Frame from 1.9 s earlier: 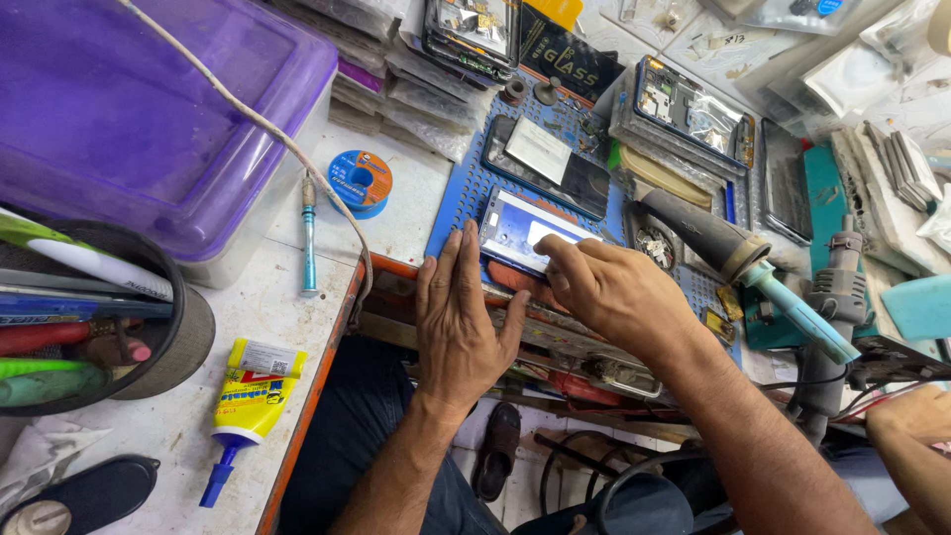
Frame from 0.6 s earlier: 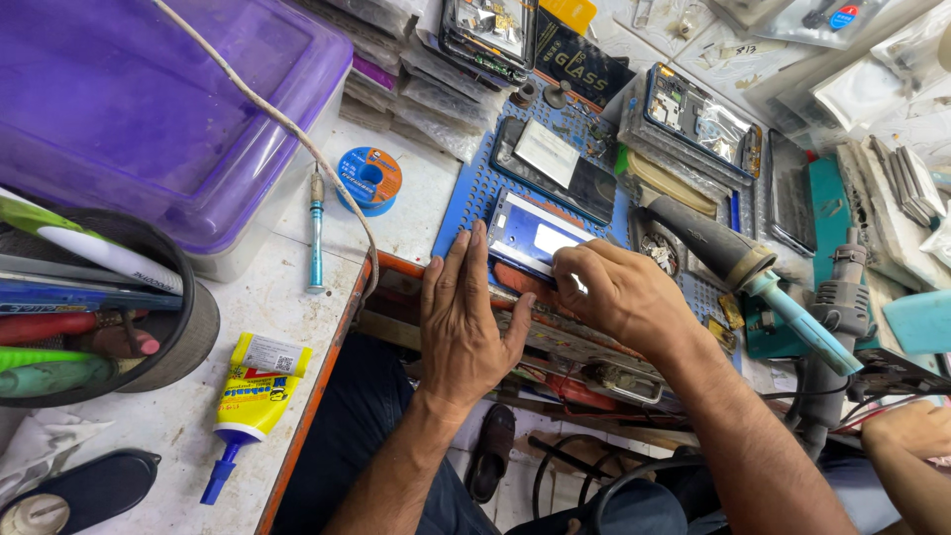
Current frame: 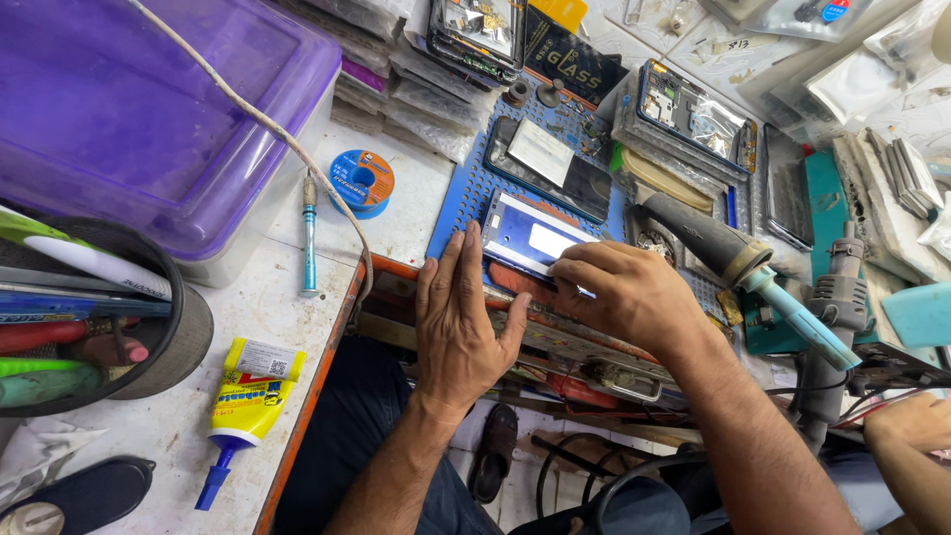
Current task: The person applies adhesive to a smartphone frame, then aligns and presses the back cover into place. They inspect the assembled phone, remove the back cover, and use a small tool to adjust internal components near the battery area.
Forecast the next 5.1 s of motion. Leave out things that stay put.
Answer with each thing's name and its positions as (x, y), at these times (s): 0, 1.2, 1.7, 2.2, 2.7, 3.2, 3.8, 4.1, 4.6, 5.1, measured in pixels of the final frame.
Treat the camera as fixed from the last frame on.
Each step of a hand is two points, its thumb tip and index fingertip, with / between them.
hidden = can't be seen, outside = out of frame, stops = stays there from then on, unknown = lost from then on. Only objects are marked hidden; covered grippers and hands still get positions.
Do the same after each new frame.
white tape backing strip: (520, 263) (480, 268) (411, 484) stops
white tape backing strip: (545, 218) (545, 218) (545, 218) (545, 218) (545, 218) (546, 222) (549, 221) (550, 221) (557, 224) (536, 178)
right hand: (557, 301)/(557, 276) (573, 224)/(574, 220) (624, 255)/(622, 227) (613, 235)/(621, 224) (597, 249)/(606, 256) (594, 249)/(605, 256) (600, 235)/(617, 246) (600, 228)/(616, 244) (591, 203)/(603, 226) (558, 129)/(565, 171)

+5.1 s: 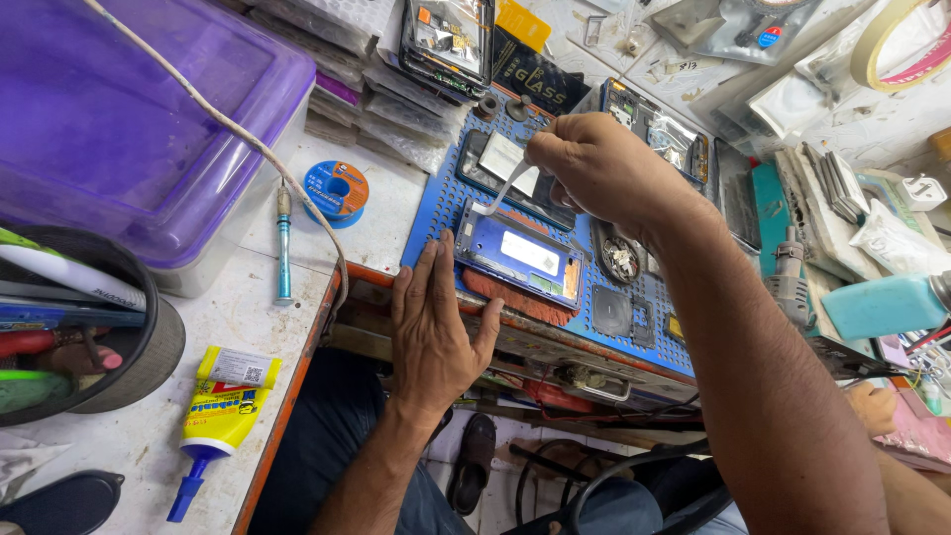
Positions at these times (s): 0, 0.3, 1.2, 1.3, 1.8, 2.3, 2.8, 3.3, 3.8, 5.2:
yellow glue tube: (229, 403) (229, 403) (229, 403) (229, 403) (198, 418) (467, 467) (490, 458) (488, 438) (536, 405) (527, 242)
blue glue cap: (186, 496) (186, 496) (186, 496) (186, 496) (169, 508) (457, 526) (487, 517) (489, 455) (492, 395) (460, 293)
white tape backing strip: (507, 186) (495, 162) hidden hidden hidden hidden hidden hidden hidden hidden
left hand: (498, 304)/(443, 246) (498, 305)/(442, 246) (495, 306)/(436, 241) (492, 306)/(432, 241) (453, 327)/(416, 277) (463, 396)/(460, 420) (494, 415)/(491, 406) (498, 436)/(507, 394) (501, 413)/(500, 372) (466, 291)/(452, 275)
right hand: (528, 139)/(537, 178) (552, 132)/(545, 172) (530, 462)/(522, 425) (512, 461)/(505, 420) (201, 427)/(171, 369) (481, 433)/(472, 394) (507, 423)/(507, 398) (491, 452)/(487, 416) (535, 418)/(532, 384) (518, 242)/(516, 227)

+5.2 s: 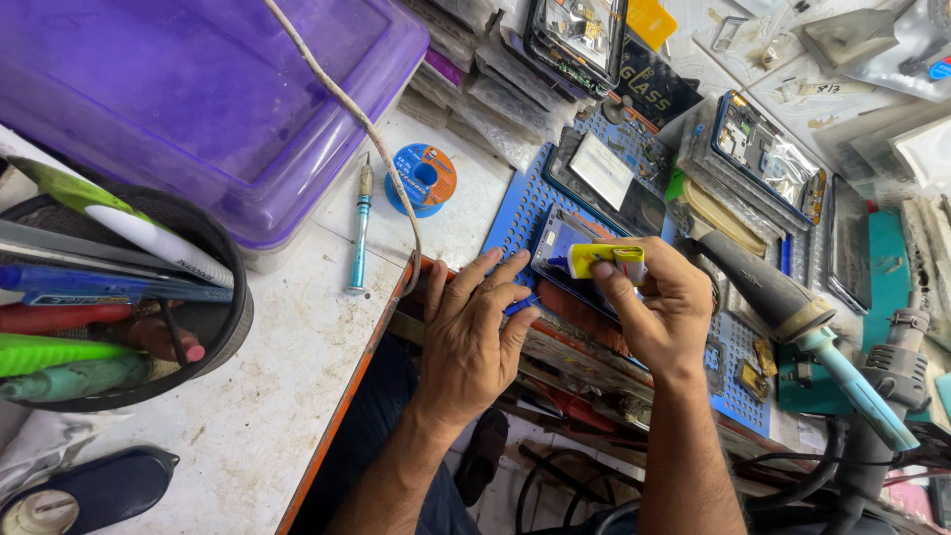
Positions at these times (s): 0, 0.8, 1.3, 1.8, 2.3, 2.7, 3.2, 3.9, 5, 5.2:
yellow glue tube: (600, 262) (587, 261) (590, 254) (591, 247) (594, 241) (595, 236) (597, 232) (597, 229) (600, 217) (601, 214)
right hand: (601, 266)/(602, 249) (590, 266)/(594, 251) (592, 261)/(594, 245) (594, 253)/(597, 239) (598, 249)/(599, 238) (599, 244)/(599, 232) (599, 240)/(600, 229) (599, 238)/(600, 227) (603, 225)/(603, 212) (604, 222)/(604, 209)

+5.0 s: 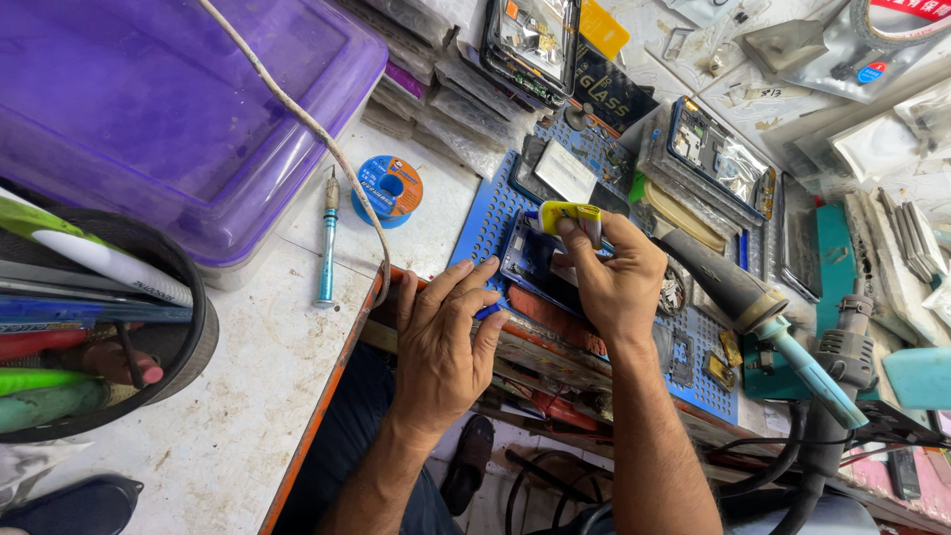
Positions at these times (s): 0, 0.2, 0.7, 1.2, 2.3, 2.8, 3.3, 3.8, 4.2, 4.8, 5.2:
yellow glue tube: (566, 218) (568, 216) (570, 218) (573, 217) (599, 234) (613, 245) (633, 260) (650, 273) (662, 281) (669, 291) (672, 294)
right hand: (567, 226)/(566, 214) (568, 223)/(567, 211) (572, 223)/(570, 212) (573, 223)/(572, 212) (598, 239)/(599, 228) (614, 249)/(616, 241) (632, 263)/(630, 257) (650, 276)/(649, 266) (662, 282)/(663, 271) (668, 293)/(671, 283) (672, 295)/(674, 285)

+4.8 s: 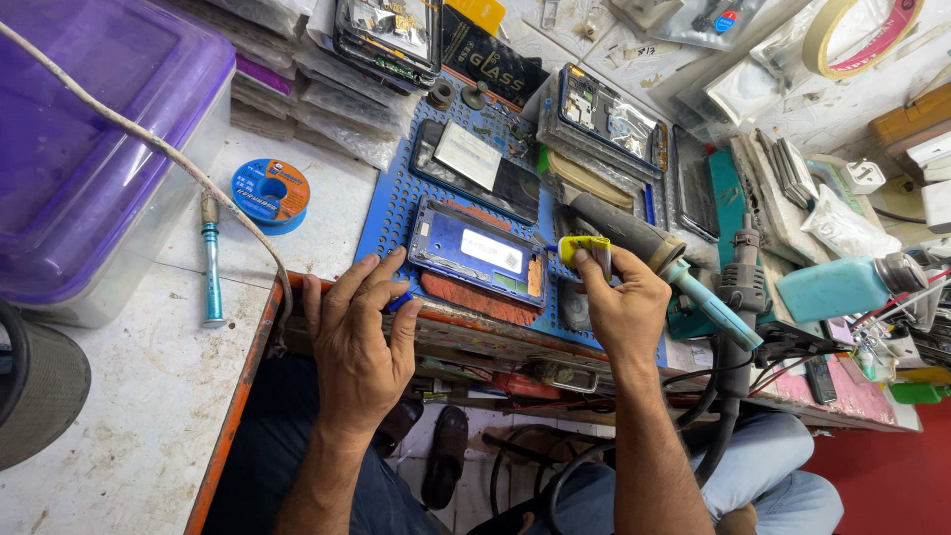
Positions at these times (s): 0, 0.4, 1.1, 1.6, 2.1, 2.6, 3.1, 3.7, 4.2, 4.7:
yellow glue tube: (582, 251) (586, 254) (591, 269) (591, 288) (590, 308) (587, 321) (604, 333) (459, 285) (435, 305) (433, 310)
left hand: (421, 302)/(403, 284) (421, 302)/(402, 285) (420, 300)/(401, 286) (419, 299)/(400, 285) (420, 299)/(401, 286) (419, 299)/(399, 286) (420, 300)/(401, 286) (417, 302)/(400, 286) (415, 303)/(398, 286) (404, 310)/(397, 298)
right hand: (582, 253)/(584, 243) (585, 255)/(588, 245) (589, 271)/(591, 259) (589, 293)/(591, 283) (588, 314)/(591, 302) (585, 326)/(587, 318) (596, 347)/(608, 326) (454, 289)/(461, 268) (442, 312)/(449, 294) (439, 315)/(449, 304)

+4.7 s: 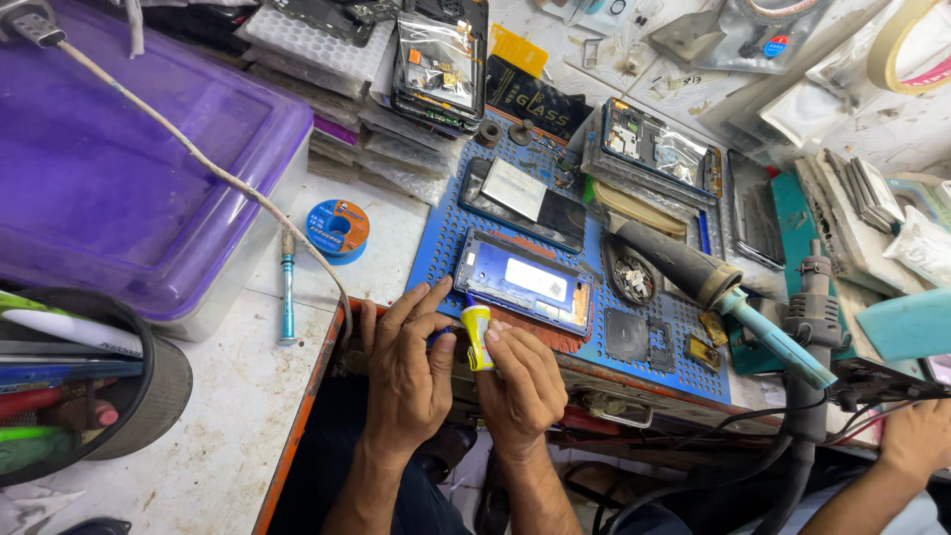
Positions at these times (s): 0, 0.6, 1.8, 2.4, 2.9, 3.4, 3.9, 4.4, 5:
yellow glue tube: (477, 334) (488, 340) (528, 356) (544, 361) (556, 363) (572, 367) (586, 368) (595, 371) (600, 375)
right hand: (483, 340)/(492, 330) (489, 344)/(501, 335) (529, 358)/(543, 351) (543, 364)/(559, 356) (552, 367)/(570, 360) (567, 373)/(585, 368) (584, 374)/(600, 370) (592, 377)/(609, 373) (597, 383)/(615, 377)

